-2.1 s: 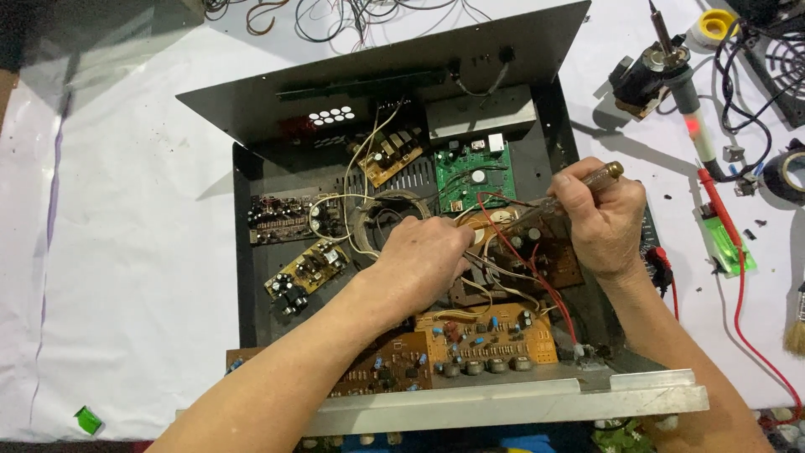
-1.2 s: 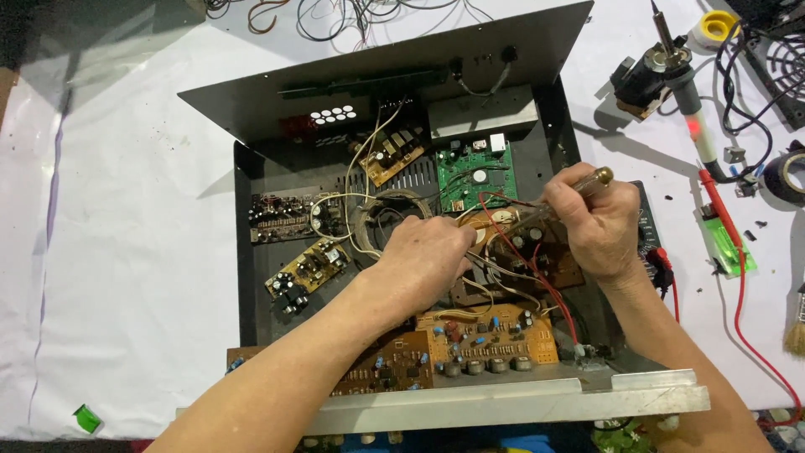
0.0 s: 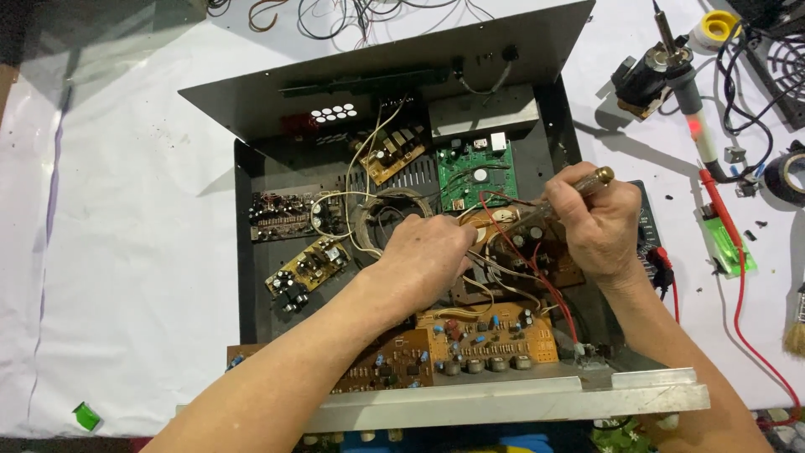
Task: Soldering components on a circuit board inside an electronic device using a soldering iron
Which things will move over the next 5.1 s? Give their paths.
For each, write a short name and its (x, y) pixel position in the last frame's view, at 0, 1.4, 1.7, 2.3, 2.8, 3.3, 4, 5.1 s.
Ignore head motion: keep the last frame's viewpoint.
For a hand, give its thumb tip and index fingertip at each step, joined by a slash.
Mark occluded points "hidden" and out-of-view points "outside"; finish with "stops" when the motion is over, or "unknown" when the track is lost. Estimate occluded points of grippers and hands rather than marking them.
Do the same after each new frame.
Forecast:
right hand: (551, 175)/(544, 195) (553, 179)/(547, 199) (557, 175)/(549, 195) (558, 173)/(551, 193) (555, 170)/(549, 191) (558, 167)/(552, 191) (558, 170)/(551, 191) (569, 170)/(560, 187)

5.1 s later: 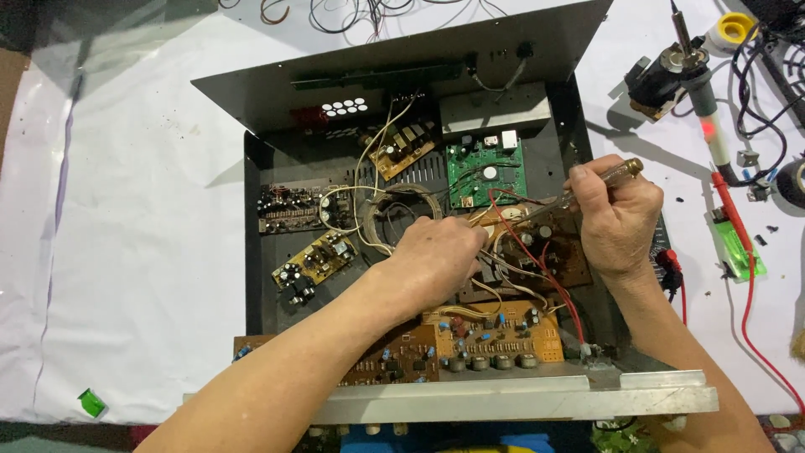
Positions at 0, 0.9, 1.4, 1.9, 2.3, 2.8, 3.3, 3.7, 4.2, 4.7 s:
clear-handled screwdriver with brass cap: (569, 198) (570, 197) (575, 193) (580, 192) (586, 188) (578, 190) (580, 192) (580, 191) (579, 191) (572, 197)
left hand: (471, 264)/(467, 257) (474, 266)/(464, 258) (475, 266)/(464, 259) (475, 267)/(464, 258) (488, 247)/(482, 229) (469, 242)/(464, 231) stops
right hand: (582, 168)/(571, 186) (583, 168)/(571, 187) (592, 160)/(580, 182) (599, 159)/(586, 182) (606, 157)/(590, 180) (596, 155)/(584, 175) (598, 156)/(585, 178) (594, 155)/(584, 176) (596, 154)/(584, 177) (585, 158)/(576, 183)

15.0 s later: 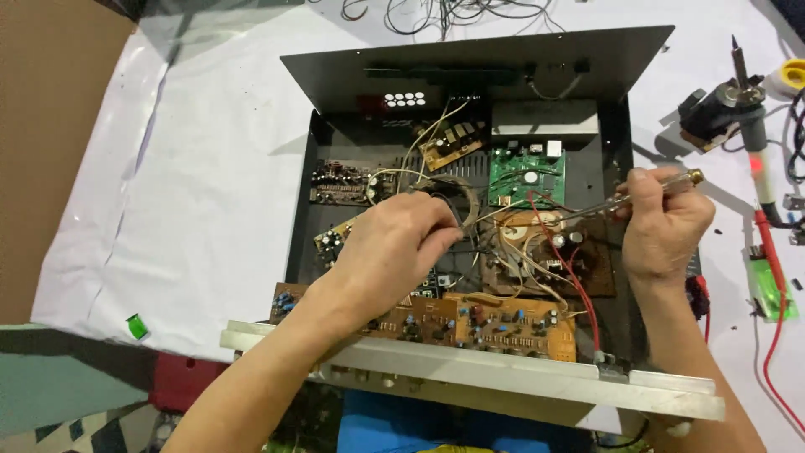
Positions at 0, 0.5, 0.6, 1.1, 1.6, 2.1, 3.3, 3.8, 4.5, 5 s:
clear-handled screwdriver with brass cap: (619, 201) (612, 208) (614, 207) (617, 208) (622, 231) (629, 248) (619, 221) (604, 214) (602, 222) (601, 221)
small yellow circuit board with black jacks: (333, 242) (333, 242) (333, 242) (333, 242) (333, 242) (333, 242) (333, 242) (351, 238) hidden hidden
looped white wire: (400, 171) (400, 171) (400, 171) (400, 171) (400, 171) (400, 171) (400, 171) (400, 171) (394, 174) (388, 154)
left hand: (457, 231)/(450, 230) (356, 391)/(354, 358) (352, 378)/(352, 358) (345, 321)/(351, 291) (340, 311)/(338, 301) (378, 294)/(371, 263) (394, 291)/(399, 265) (395, 272)/(411, 250) (395, 225)/(409, 226) (405, 214)/(417, 218)
right hand: (641, 170)/(628, 191) (642, 177)/(633, 188) (641, 176)/(632, 190) (643, 180)/(630, 197) (650, 216)/(630, 229) (648, 226)/(635, 246) (643, 196)/(630, 216) (617, 196)/(607, 207) (621, 199)/(614, 211) (622, 199)/(615, 209)

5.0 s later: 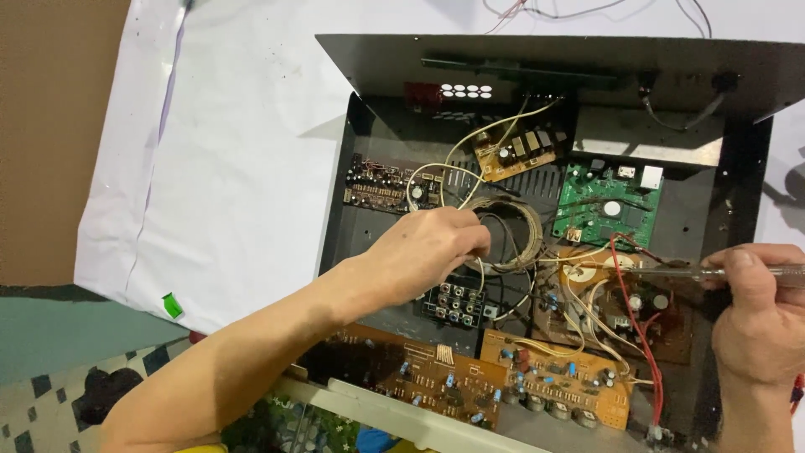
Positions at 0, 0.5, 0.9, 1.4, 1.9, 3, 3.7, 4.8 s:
clear-handled screwdriver with brass cap: (698, 272) (713, 273) (711, 271) (712, 272) (711, 270) (710, 267) (711, 266) (726, 270)
looped white wire: (447, 167) (448, 167) (448, 166) (454, 168) (430, 172) (457, 172) (461, 185) (461, 185)
left hand: (460, 246)/(475, 255) (498, 258)/(507, 262) (519, 272)/(523, 254) (540, 256)/(533, 258) (521, 192)/(513, 200) (460, 174)/(455, 179) (535, 287)/(540, 258) (583, 276)/(587, 265)
right hand: (736, 253)/(719, 259) (739, 249)/(720, 264) (738, 248)/(717, 267) (742, 247)/(716, 264) (741, 247)/(718, 263) (738, 242)/(720, 260) (748, 243)/(725, 257) (756, 241)/(736, 253)

